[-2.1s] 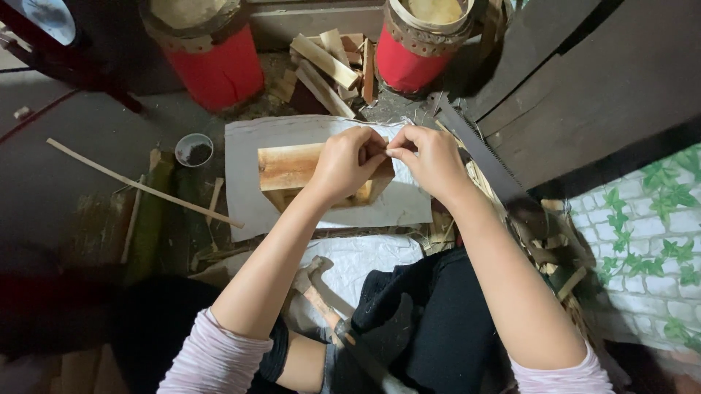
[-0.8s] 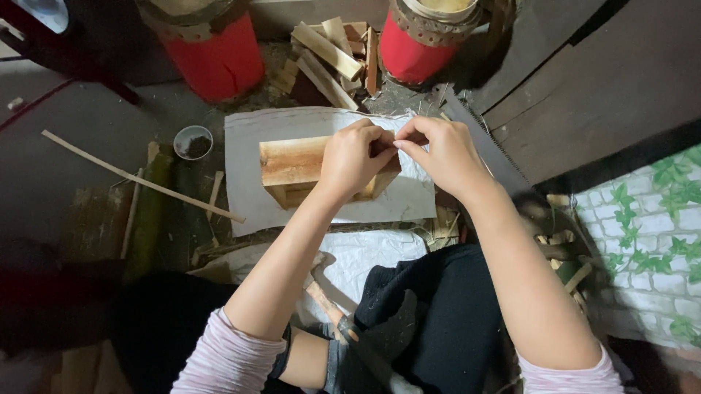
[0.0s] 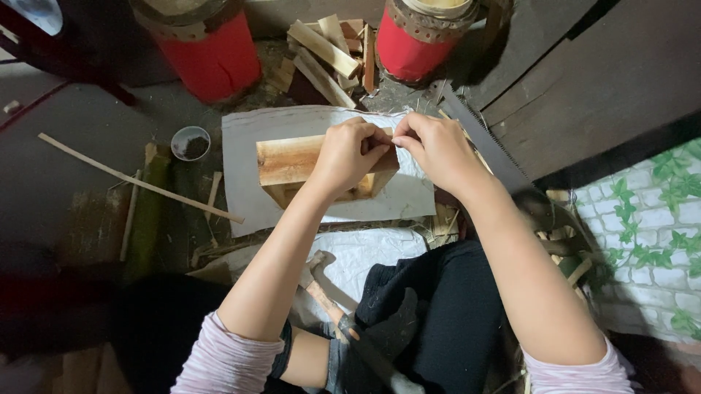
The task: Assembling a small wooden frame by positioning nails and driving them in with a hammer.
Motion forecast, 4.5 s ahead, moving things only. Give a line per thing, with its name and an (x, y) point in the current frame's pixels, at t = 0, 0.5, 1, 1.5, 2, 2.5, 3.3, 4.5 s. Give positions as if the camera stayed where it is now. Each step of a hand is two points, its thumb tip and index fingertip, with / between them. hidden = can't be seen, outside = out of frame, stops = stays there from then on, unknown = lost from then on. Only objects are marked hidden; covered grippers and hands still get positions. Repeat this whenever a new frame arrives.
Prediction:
claw hammer: (328, 303) (328, 303) (328, 303) (328, 303) (324, 301) (390, 301) (437, 183) (429, 170)
right hand: (401, 140)/(399, 138) (401, 140)/(399, 140) (399, 140)/(397, 139) (423, 134)/(427, 122) (325, 337)/(333, 307) (390, 334)/(387, 308) (447, 206)/(424, 212) (444, 193)/(422, 194)

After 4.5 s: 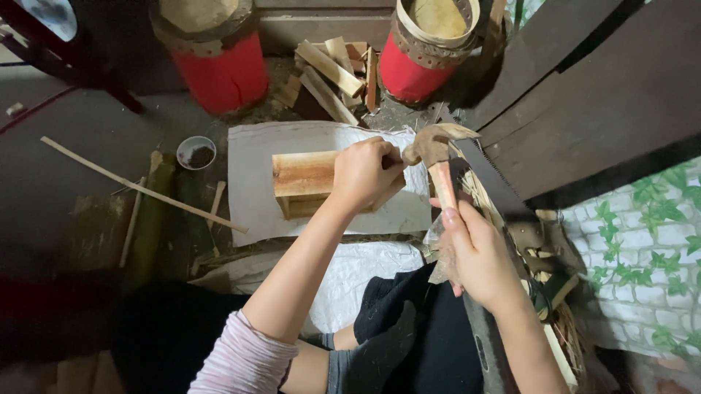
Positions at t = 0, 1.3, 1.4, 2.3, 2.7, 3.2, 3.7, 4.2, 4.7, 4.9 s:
claw hammer: (444, 190) (444, 187) (437, 191) (447, 265) (338, 308) stops
left hand: (398, 168)/(396, 164) (400, 171)/(395, 169) (402, 171)/(394, 166) (400, 167)/(393, 170) (401, 167)/(394, 171) (400, 168)/(393, 171) (397, 171)/(396, 166) (397, 176)/(396, 165) (383, 188)/(389, 166) (383, 188)/(392, 164)
right hand: (452, 211)/(429, 211) (455, 212)/(434, 207) (446, 212)/(426, 210) (434, 280)/(437, 293) (337, 323)/(339, 314) (367, 294)/(361, 291) (408, 163)/(413, 161) (407, 160)/(411, 162) stops

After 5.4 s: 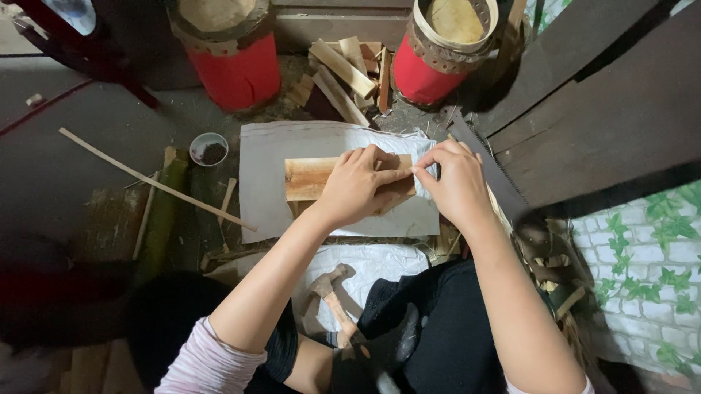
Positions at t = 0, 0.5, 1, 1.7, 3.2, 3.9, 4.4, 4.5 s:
claw hammer: (336, 311) (337, 307) (387, 314) (445, 208) (460, 193) (458, 192) (450, 195) (460, 191)
right hand: (417, 170)/(420, 171) (327, 346)/(344, 320) (397, 345)/(385, 323) (446, 233)/(455, 199) (451, 224)/(458, 185) (464, 216)/(474, 170) (453, 219)/(463, 174) (459, 217)/(470, 172)

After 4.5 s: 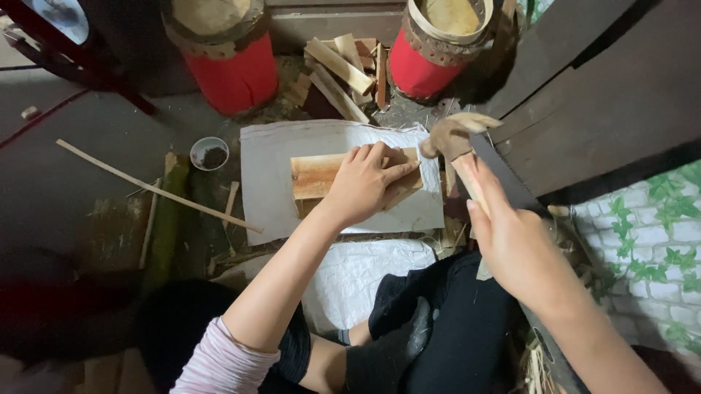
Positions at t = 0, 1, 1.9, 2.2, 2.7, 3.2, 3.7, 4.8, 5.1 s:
claw hammer: (471, 182) (463, 188) (469, 181) (467, 184) (467, 184) (464, 184) (479, 179) (485, 163) (471, 183)
right hand: (469, 208)/(476, 163) (465, 211)/(470, 166) (473, 211)/(479, 163) (469, 210)/(474, 164) (471, 212)/(478, 164) (468, 212)/(472, 162) (481, 207)/(488, 158) (487, 190)/(491, 133) (477, 209)/(474, 161)

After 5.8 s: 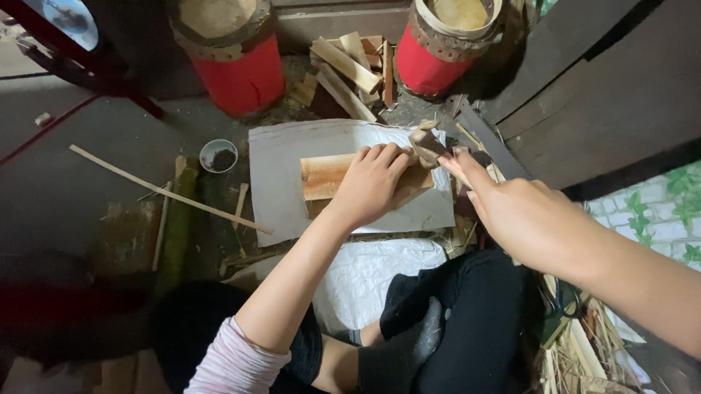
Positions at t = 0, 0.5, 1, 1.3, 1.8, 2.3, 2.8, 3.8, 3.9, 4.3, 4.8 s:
claw hammer: (452, 169) (481, 175) (493, 170) (479, 179) (491, 172) (507, 172) (467, 186) (477, 180) (467, 188) (471, 185) (487, 178)
left hand: (417, 183)/(410, 160) (413, 182)/(407, 161) (412, 182)/(407, 161) (412, 185)/(409, 160) (411, 184)/(404, 161) (411, 183)/(407, 164) (409, 187)/(408, 160) stops
right hand: (470, 197)/(455, 152) (491, 204)/(483, 150) (496, 196)/(495, 139) (485, 207)/(479, 157) (498, 202)/(495, 143) (508, 201)/(511, 143) (475, 213)/(475, 166) (486, 216)/(479, 166) (477, 223)/(468, 179) (478, 225)/(471, 180) (493, 218)/(488, 172)

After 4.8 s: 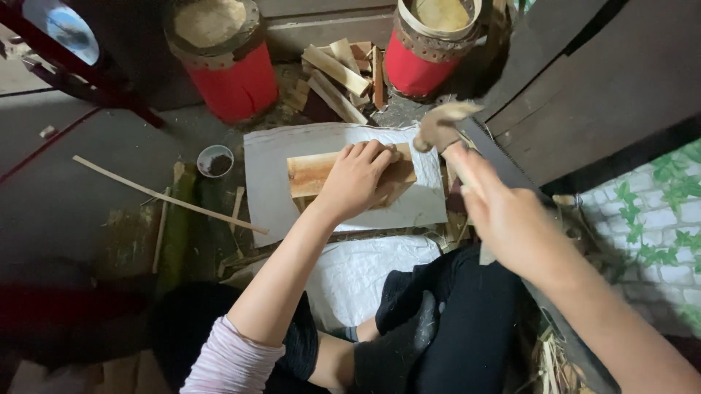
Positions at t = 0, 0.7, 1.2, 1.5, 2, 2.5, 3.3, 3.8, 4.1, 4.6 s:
small wooden frame: (350, 181) (352, 177) (334, 165) (342, 185) (339, 190) (339, 190) (349, 222) (357, 254) (342, 259) (355, 262)
claw hammer: (462, 165) (513, 280) (539, 338) (539, 338) hidden hidden hidden hidden hidden hidden
left hand: (393, 186)/(387, 165) (377, 185)/(390, 142) (288, 137)/(270, 135) (305, 163)/(287, 163) (294, 313)/(272, 290) (293, 250)/(275, 240) (297, 258)/(281, 223) (309, 279)/(303, 261) (287, 283)/(284, 265) (260, 277)/(294, 257)

